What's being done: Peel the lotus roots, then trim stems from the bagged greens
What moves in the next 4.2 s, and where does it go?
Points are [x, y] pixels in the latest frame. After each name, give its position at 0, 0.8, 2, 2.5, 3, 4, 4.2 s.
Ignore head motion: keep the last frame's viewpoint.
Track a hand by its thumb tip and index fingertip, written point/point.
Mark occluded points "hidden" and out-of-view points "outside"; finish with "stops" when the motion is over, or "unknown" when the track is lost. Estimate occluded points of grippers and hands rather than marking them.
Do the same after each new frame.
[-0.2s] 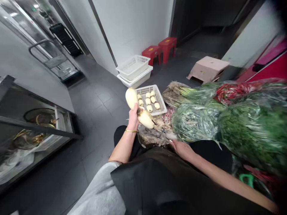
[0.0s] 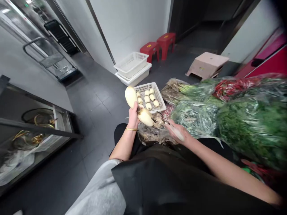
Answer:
metal vegetable peeler: [166, 125] [149, 113] [156, 113] [160, 115] [149, 112] [165, 133] [160, 114]
left hand: [135, 101]/[139, 106] [138, 103]/[139, 107] [128, 98]/[134, 104] [130, 101]/[143, 105] [141, 103]/[142, 105] [132, 100]/[137, 104] [134, 100]/[139, 103]
right hand: [164, 127]/[164, 126] [160, 121]/[161, 120] [164, 123]/[163, 125] [156, 123]/[154, 117] [157, 122]/[157, 121] [168, 136]/[168, 135] [168, 125]/[166, 123]

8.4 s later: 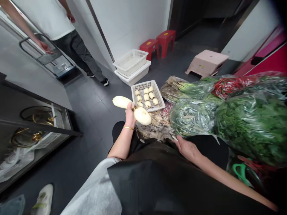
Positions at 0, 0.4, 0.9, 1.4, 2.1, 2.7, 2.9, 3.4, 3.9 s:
pale slender two-segment lotus root: [133, 108] [140, 112] [131, 109] [138, 110] [138, 108] [135, 108] [135, 107] [138, 110] [141, 109]
metal vegetable peeler: [170, 134] [171, 132] [169, 128] [163, 125] [169, 120] [150, 112] [158, 124] [164, 124] [160, 119]
left hand: [132, 104]/[134, 107] [139, 105]/[139, 106] [128, 106]/[133, 106] [140, 110]/[138, 106] [126, 101]/[136, 103] [132, 101]/[138, 104] [130, 99]/[137, 101] [132, 103]/[139, 105] [138, 102]/[142, 104]
right hand: [173, 140]/[174, 141] [174, 136]/[176, 137] [172, 134]/[171, 136] [167, 134]/[169, 135] [167, 127]/[165, 129] [155, 117]/[152, 115] [162, 127]/[161, 123] [167, 129]/[167, 125] [167, 122]/[167, 122]

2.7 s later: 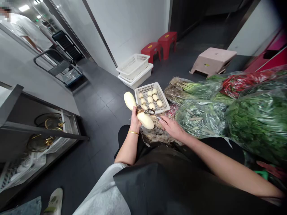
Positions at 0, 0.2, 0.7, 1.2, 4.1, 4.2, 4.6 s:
pale slender two-segment lotus root: [138, 111] [138, 110] [141, 113] [144, 111] hidden hidden hidden
plump brownish two-segment lotus root: hidden hidden hidden hidden [160, 113] [162, 108] [150, 108]
metal vegetable peeler: [153, 114] [162, 126] [170, 126] [164, 120] [172, 115] [172, 115] [165, 111]
left hand: [134, 104]/[141, 107] [133, 102]/[139, 104] [135, 106]/[142, 107] [141, 105]/[145, 106] [151, 104]/[158, 104] [149, 103]/[157, 101] [139, 103]/[150, 101]
right hand: [158, 119]/[156, 117] [167, 130]/[166, 125] [172, 131]/[172, 127] [173, 124]/[173, 124] [172, 119]/[169, 117] [169, 120]/[168, 116] [168, 117]/[166, 115]

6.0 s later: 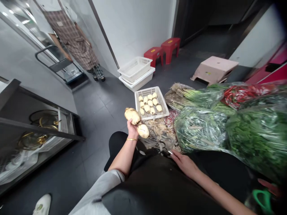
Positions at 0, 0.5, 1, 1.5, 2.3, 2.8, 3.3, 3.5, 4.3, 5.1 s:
plump brownish two-segment lotus root: [137, 122] [141, 122] [147, 119] [142, 119] [138, 116] stops
metal vegetable peeler: [165, 149] [161, 139] [170, 144] [171, 137] [167, 141] [150, 126] [158, 128] [166, 130] [170, 138] [158, 122]
left hand: [132, 118]/[135, 115] [138, 117]/[140, 115] [140, 115]/[142, 111] [135, 113]/[143, 109] [129, 112]/[135, 107] unknown
right hand: [171, 151]/[169, 147] [165, 145]/[163, 140] [173, 147]/[170, 140] [174, 145]/[171, 139] [172, 146]/[168, 140] [154, 136]/[155, 127] [164, 140]/[163, 136] [169, 140]/[169, 138] [171, 142]/[170, 140] [167, 139]/[166, 135]

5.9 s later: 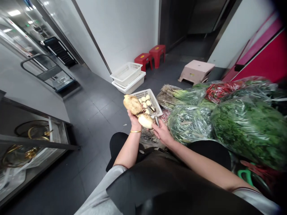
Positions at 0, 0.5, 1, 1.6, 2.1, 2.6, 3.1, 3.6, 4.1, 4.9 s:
plump brownish two-segment lotus root: [138, 111] [140, 116] [139, 115] [139, 112] [141, 114] [135, 115] [139, 112] [142, 123] [131, 118] [128, 113]
metal vegetable peeler: [155, 117] [150, 123] [157, 132] [164, 130] [153, 121] [168, 143] [157, 120] [153, 133] [162, 133] [167, 124]
left hand: [128, 108]/[140, 105] [138, 114]/[140, 111] [138, 111]/[133, 108] [139, 112]/[138, 109] [135, 111]/[139, 106] [129, 109]/[134, 107] [134, 111]/[138, 106] [144, 122]/[143, 115] [125, 116]/[126, 108] [117, 112]/[126, 107]
right hand: [152, 121]/[154, 122] [159, 134]/[157, 127] [164, 140]/[161, 133] [168, 139]/[165, 133] [166, 136]/[163, 128] [173, 144]/[170, 140] [151, 127]/[154, 125] [162, 140]/[158, 133] [169, 140]/[164, 137] [162, 133]/[161, 134]

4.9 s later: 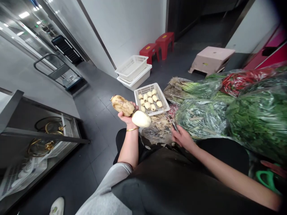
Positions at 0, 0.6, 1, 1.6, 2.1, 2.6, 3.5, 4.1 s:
plump brownish two-segment lotus root: [131, 112] [136, 116] [134, 114] [137, 115] [136, 117] [135, 114] [135, 113] [129, 116]
metal vegetable peeler: [173, 123] [156, 120] [169, 140] [150, 123] [168, 132] [166, 127] [168, 134] [162, 126]
left hand: [120, 111]/[129, 105] [133, 109]/[132, 106] [132, 108]/[130, 104] [134, 108]/[131, 104] [125, 108]/[129, 106] [123, 114]/[134, 105] [129, 117]/[130, 105] [111, 115]/[127, 106]
right hand: [168, 133]/[167, 133] [161, 125]/[158, 121] [175, 142]/[170, 136] [162, 133]/[160, 126] [174, 136]/[172, 131] [171, 133]/[167, 130] [176, 143]/[174, 142] [172, 132]/[172, 135]

